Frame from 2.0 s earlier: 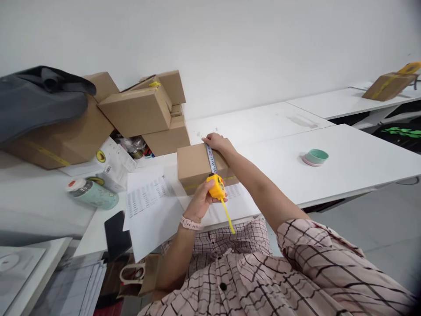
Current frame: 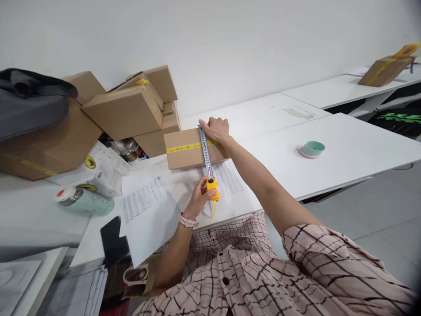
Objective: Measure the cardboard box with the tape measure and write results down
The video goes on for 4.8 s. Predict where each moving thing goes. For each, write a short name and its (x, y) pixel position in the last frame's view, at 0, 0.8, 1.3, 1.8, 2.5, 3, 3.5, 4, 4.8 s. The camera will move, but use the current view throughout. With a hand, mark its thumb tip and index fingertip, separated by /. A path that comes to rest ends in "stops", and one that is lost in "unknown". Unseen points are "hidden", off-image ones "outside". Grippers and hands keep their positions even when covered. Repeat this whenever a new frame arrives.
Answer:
cardboard box with yellow tape: (196, 147) (196, 150) (200, 165) (204, 160) (209, 159) stops
yellow tape measure: (212, 189) (213, 195) (218, 215) (218, 214) (220, 218) (191, 155) stops
red and black pen: (256, 174) (256, 174) (256, 174) (256, 174) (256, 174) (259, 177) (264, 195) (254, 196) (220, 201)
left hand: (217, 190)/(213, 181) (218, 200)/(212, 185) (225, 227)/(217, 205) (223, 225)/(216, 204) (225, 231)/(209, 199) (198, 162)/(189, 146) (212, 216)/(209, 207) (218, 219)/(203, 203) (218, 223)/(214, 211)
right hand: (200, 119)/(207, 127) (199, 121)/(207, 126) (211, 149)/(216, 147) (224, 158)/(224, 157) (224, 199)/(230, 207) (255, 178)/(259, 174) (253, 192)/(251, 185) (250, 193)/(249, 187) (205, 199)/(211, 199)

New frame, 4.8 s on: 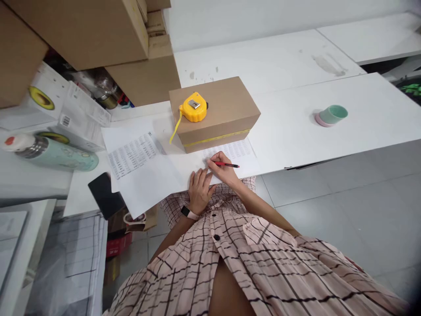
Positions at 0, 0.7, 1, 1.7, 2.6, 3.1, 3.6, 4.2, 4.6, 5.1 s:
yellow tape measure: (195, 107) (195, 107) (195, 107) (195, 107) (195, 107) (195, 107) (195, 107) (195, 107) (194, 105) (205, 126)
red and black pen: (225, 164) (220, 162) (220, 162) (220, 161) (219, 162) (218, 162) (217, 162) (276, 151) (312, 157) (312, 157)
left hand: (216, 185)/(213, 173) (217, 185)/(213, 175) (216, 185)/(212, 175) (217, 185)/(212, 175) (216, 185)/(213, 175) (217, 185)/(212, 175) (216, 185)/(213, 175) (212, 174)/(208, 165) (206, 115)/(191, 92) (207, 120)/(200, 110)
right hand: (207, 161)/(212, 162) (209, 161)/(217, 167) (210, 161)/(219, 167) (211, 162)/(219, 166) (213, 161)/(220, 166) (213, 162)/(221, 166) (213, 161)/(221, 166) (269, 149)/(265, 143) (278, 143)/(272, 136) (233, 112)/(230, 112)

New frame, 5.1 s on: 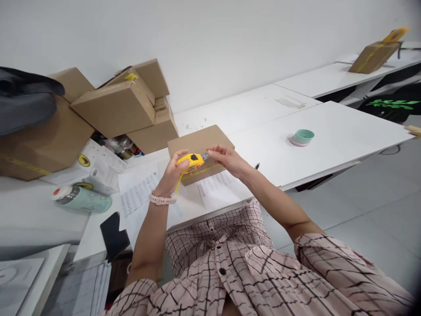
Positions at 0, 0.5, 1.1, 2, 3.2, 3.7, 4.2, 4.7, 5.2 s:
cardboard box with yellow tape: (201, 151) (201, 151) (201, 151) (201, 151) (195, 143) (191, 142) (190, 142) (190, 142) (192, 154)
yellow tape measure: (191, 162) (149, 160) (158, 159) (215, 175) (176, 160) (210, 180) (213, 181) (211, 183) (212, 205)
left hand: (190, 158)/(188, 152) (147, 152)/(152, 155) (158, 156)/(160, 152) (215, 167)/(219, 169) (177, 156)/(169, 149) (217, 181)/(212, 174) (221, 184)/(214, 175) (217, 187)/(211, 176) (220, 214)/(210, 195)
right hand: (207, 150)/(208, 150) (225, 133)/(227, 135) (223, 131)/(226, 134) (197, 133)/(196, 134) (202, 114)/(203, 123) (196, 110)/(199, 120) (192, 116)/(201, 122) (192, 114)/(201, 121) (203, 142)/(209, 140)

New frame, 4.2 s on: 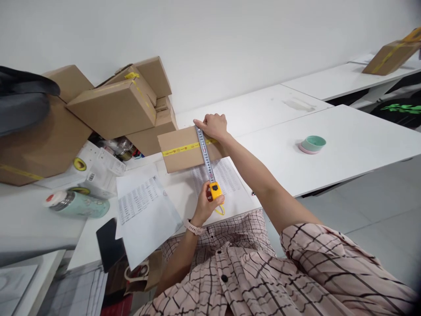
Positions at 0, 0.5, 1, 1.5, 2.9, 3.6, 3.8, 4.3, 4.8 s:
cardboard box with yellow tape: (191, 147) (192, 148) (194, 162) (202, 161) stops
yellow tape measure: (215, 191) (213, 194) (214, 218) (223, 242) (184, 162) stops
red and black pen: (253, 193) (253, 193) (253, 193) (253, 193) (281, 190) (231, 191) (224, 196) (230, 192) (228, 192)
left hand: (224, 196)/(216, 184) (220, 199)/(213, 185) (222, 227)/(212, 205) (235, 258)/(229, 223) (223, 231)/(221, 215) (223, 225)/(221, 209) (224, 222)/(220, 208) stops
right hand: (195, 120)/(204, 126) (195, 118)/(204, 125) (206, 149)/(212, 146) (258, 155)/(245, 157) (275, 189)/(270, 180) (213, 191)/(217, 196) (209, 196)/(215, 196) (214, 191)/(219, 192) (212, 194)/(218, 197)

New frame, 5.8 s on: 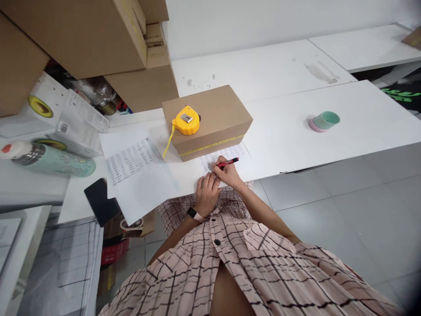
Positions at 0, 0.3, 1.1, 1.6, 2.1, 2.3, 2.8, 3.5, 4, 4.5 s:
red and black pen: (227, 162) (227, 163) (228, 162) (226, 162) (227, 162) (226, 162) (226, 162) (227, 162) (227, 162) (253, 158)
right hand: (213, 166)/(217, 168) (213, 165)/(218, 168) (213, 165)/(218, 168) (213, 166)/(218, 168) (214, 164)/(219, 167) (214, 166)/(219, 167) (215, 166)/(219, 167) (214, 165)/(219, 167) (214, 165)/(219, 167) (253, 156)/(248, 148)

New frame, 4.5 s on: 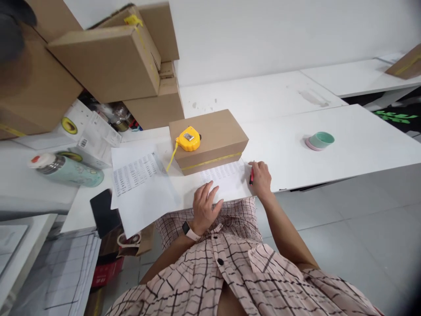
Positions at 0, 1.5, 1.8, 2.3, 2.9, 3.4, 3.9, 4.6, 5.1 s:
cardboard box with yellow tape: (209, 141) (209, 141) (209, 141) (209, 141) (209, 141) (209, 141) (209, 141) (207, 139) (202, 123)
yellow tape measure: (189, 139) (154, 143) (156, 142) (155, 139) (179, 175) (222, 172) (222, 175) (167, 152) (206, 158)
red and black pen: (252, 174) (242, 177) stops
left hand: (220, 197)/(218, 187) (153, 133)/(152, 133) (157, 132)/(159, 133) (156, 129)/(158, 132) (185, 175)/(187, 162) (225, 160)/(227, 164) (228, 173)/(228, 171) (167, 147)/(163, 144) (211, 159)/(206, 148)
right hand: (252, 171)/(248, 164) (232, 121)/(235, 121) (230, 120)/(233, 122) (230, 121)/(229, 126) (234, 107)/(237, 113) (202, 112)/(204, 116) (203, 102)/(207, 110) (231, 110)/(231, 119) (218, 78)/(220, 99)

